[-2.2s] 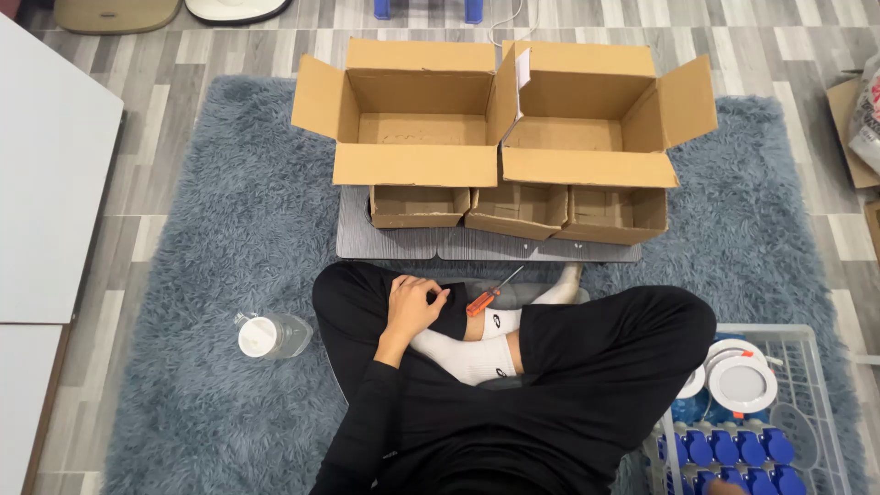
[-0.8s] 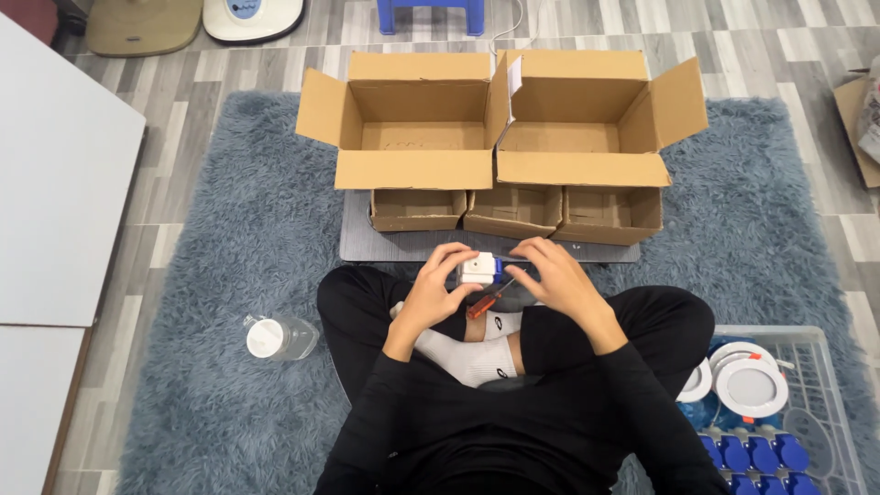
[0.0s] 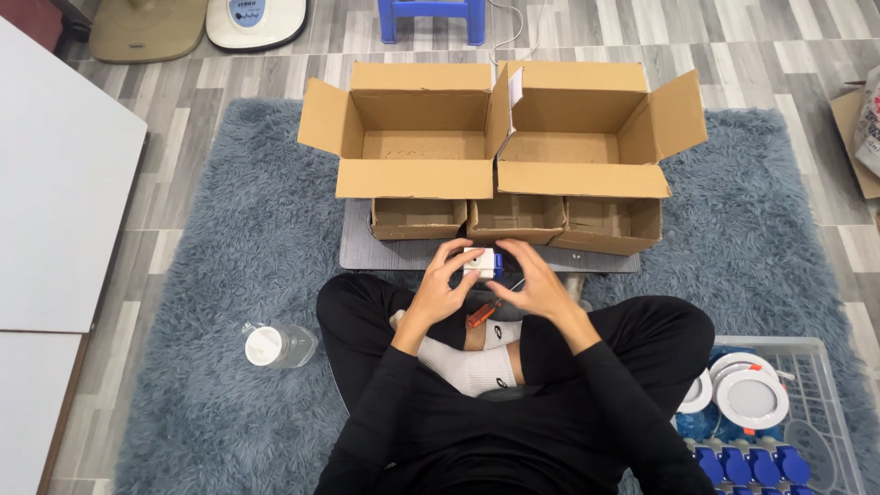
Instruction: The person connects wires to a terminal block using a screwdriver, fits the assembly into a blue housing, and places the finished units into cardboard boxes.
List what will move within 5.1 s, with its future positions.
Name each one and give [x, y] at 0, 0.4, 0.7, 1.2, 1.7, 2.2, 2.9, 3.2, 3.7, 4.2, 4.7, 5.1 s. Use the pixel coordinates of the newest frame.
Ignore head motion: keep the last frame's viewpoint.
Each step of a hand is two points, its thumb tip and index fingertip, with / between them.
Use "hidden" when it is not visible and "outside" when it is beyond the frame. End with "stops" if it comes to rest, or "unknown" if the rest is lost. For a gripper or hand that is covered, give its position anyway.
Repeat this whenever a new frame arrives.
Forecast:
left hand: [478, 273]/[484, 251] [479, 264]/[482, 253] [487, 264]/[475, 252] [479, 266]/[478, 252] [477, 265]/[482, 254] [475, 265]/[483, 254] [474, 265]/[482, 253] [475, 267]/[477, 249] [476, 268]/[474, 248] [476, 264]/[475, 253] [506, 222]/[504, 212] [493, 273]/[489, 256]
right hand: [492, 284]/[498, 243] [480, 280]/[486, 247] stops

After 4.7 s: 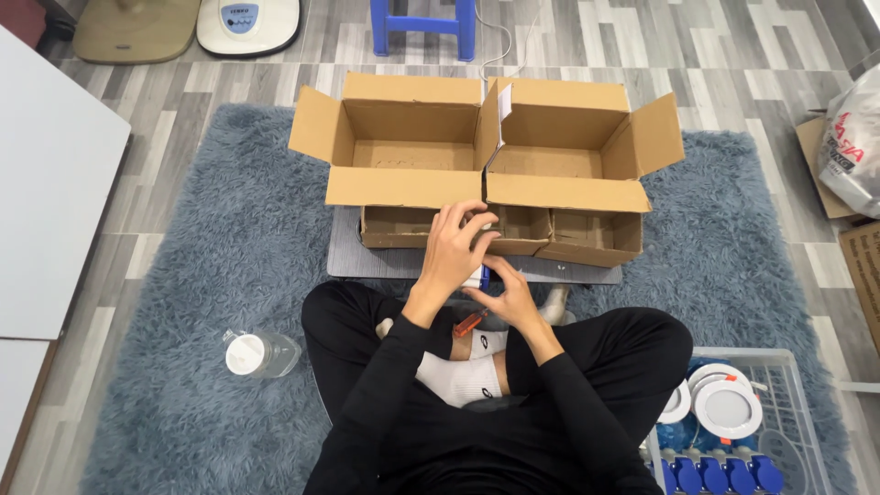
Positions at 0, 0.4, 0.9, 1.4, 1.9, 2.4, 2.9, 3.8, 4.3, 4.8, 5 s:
orange-handled screwdriver: [477, 319] [477, 319] [477, 319] [483, 306] [521, 308] [566, 313] [558, 296] [554, 297] stops
left hand: [497, 231]/[495, 221] [484, 281]/[480, 264] [484, 278]/[483, 264] [483, 282]/[480, 263] [484, 283]/[481, 263] [479, 285]/[479, 265] [478, 286]/[477, 265] [478, 286]/[476, 265] [476, 287]/[479, 260] stops
right hand: [463, 290]/[476, 262] [470, 289]/[476, 256] [447, 366]/[457, 345] [463, 340]/[456, 319] [515, 318]/[514, 304] [599, 309]/[597, 301] [611, 303]/[608, 297] [603, 301]/[600, 295] [582, 307]/[580, 294] [581, 299]/[575, 299] [577, 308]/[578, 295]

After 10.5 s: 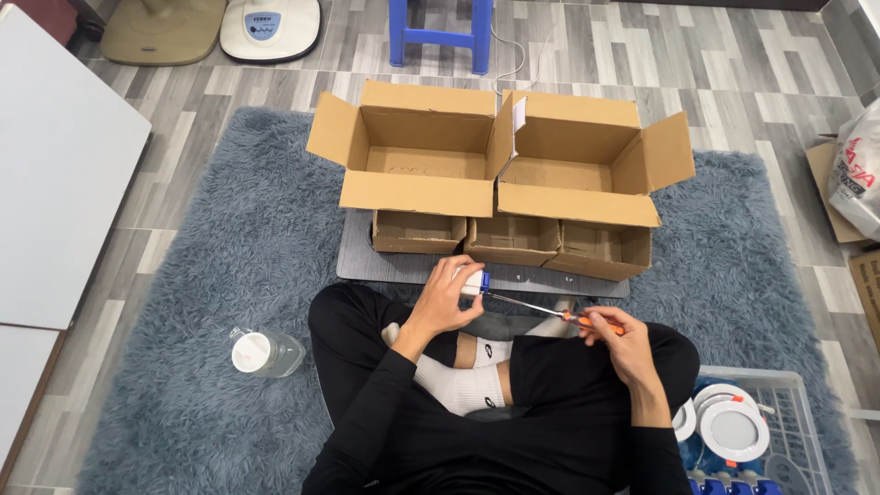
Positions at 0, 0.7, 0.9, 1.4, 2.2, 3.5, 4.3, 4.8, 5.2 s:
left hand: [479, 297]/[482, 265] [480, 297]/[483, 263] [480, 297]/[482, 264] [482, 296]/[482, 264] [478, 280]/[481, 278] [473, 300]/[480, 275] [480, 299]/[479, 292] stops
right hand: [591, 314]/[585, 308] [596, 308]/[584, 307] [592, 317]/[590, 308] [596, 313]/[588, 310] [608, 315]/[598, 308] [612, 311]/[599, 303] [602, 315]/[590, 307] stops

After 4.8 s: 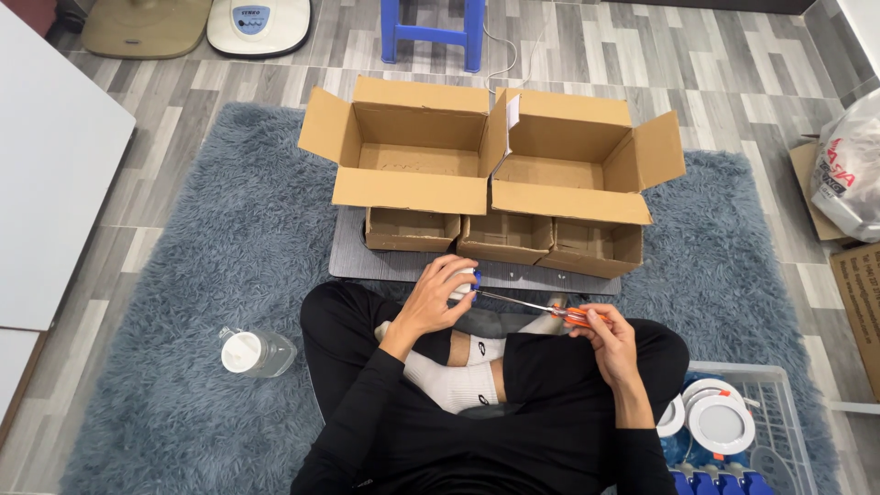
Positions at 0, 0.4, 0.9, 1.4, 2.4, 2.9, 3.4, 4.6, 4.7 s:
right hand: [594, 312]/[582, 305] [592, 312]/[580, 306] [592, 310]/[575, 307] [573, 323]/[573, 306] [577, 313]/[570, 311] stops

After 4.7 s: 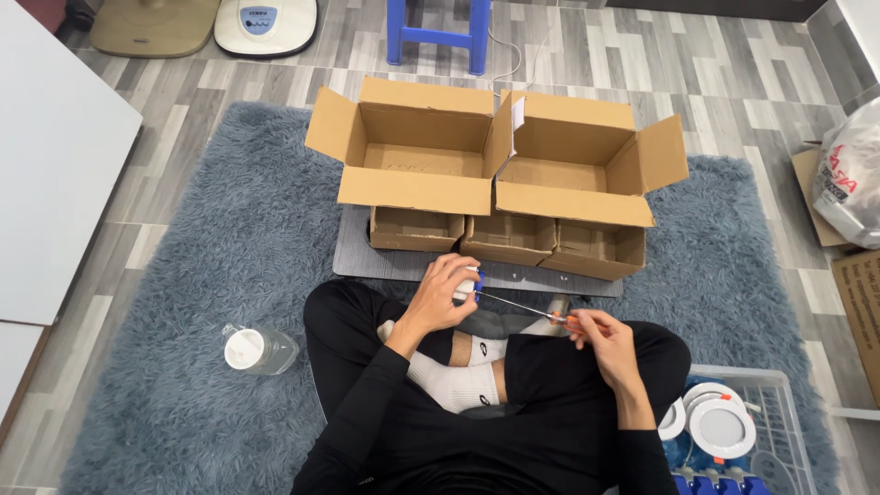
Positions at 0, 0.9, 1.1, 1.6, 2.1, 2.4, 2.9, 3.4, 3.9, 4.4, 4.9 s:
orange-handled screwdriver: [547, 315] [548, 312] [548, 313] [548, 310] [548, 311] [548, 313] [551, 308] [552, 307] [558, 306] [560, 302] [558, 298]
left hand: [472, 295]/[478, 281] [473, 295]/[482, 274] [473, 296]/[483, 274] [474, 296]/[484, 273] [474, 295]/[483, 273] [473, 295]/[482, 273] [474, 294]/[482, 271] [475, 293]/[481, 272] [480, 286]/[485, 274] [458, 254]/[460, 253] [458, 270]/[456, 258]
right hand: [581, 313]/[572, 310] [574, 321]/[573, 305] [580, 315]/[571, 310] [580, 316]/[574, 305] [583, 314]/[574, 308] [580, 314]/[575, 308] [578, 324]/[580, 308] [584, 315]/[583, 303] [591, 316]/[590, 308] stops

